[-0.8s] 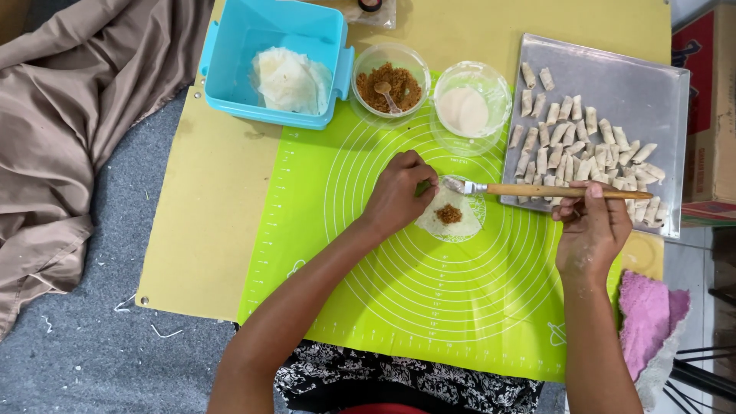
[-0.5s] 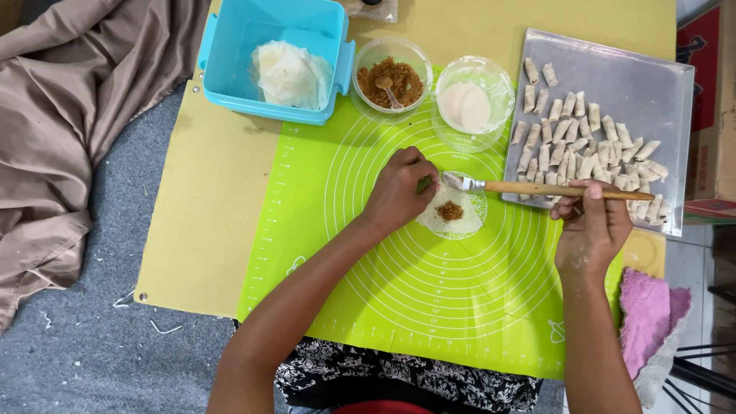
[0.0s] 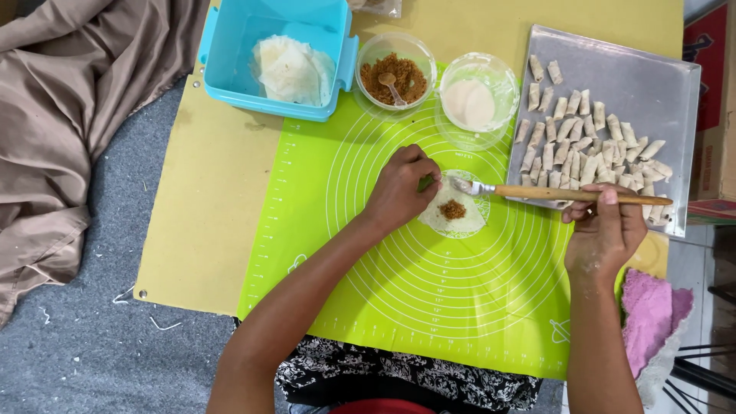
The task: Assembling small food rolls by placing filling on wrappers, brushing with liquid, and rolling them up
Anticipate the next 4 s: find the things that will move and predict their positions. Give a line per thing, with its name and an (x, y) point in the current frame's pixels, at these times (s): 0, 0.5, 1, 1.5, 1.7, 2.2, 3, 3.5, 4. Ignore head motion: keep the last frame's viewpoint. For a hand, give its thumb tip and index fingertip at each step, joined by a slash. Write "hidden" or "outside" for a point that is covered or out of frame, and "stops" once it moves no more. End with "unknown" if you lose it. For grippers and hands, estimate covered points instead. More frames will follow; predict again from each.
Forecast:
wooden-handled brush: (560, 194) (558, 190) (565, 194) (556, 189) (562, 189) (569, 191) (577, 186) (572, 158) (531, 108)
left hand: (436, 182)/(437, 180) (433, 192)/(425, 176) (433, 193)/(424, 176) (432, 193)/(425, 176) (431, 193)/(425, 177) (431, 187)/(431, 185) (428, 185)/(430, 187) (434, 166)/(435, 169) (453, 122)/(456, 133)
right hand: (606, 191)/(600, 191) (605, 188)/(594, 187) (611, 191)/(602, 191) (601, 189)/(588, 187) (608, 189)/(597, 188) (620, 189)/(606, 189) (632, 187)/(615, 188) (625, 167)/(606, 166) (574, 134)/(557, 133)

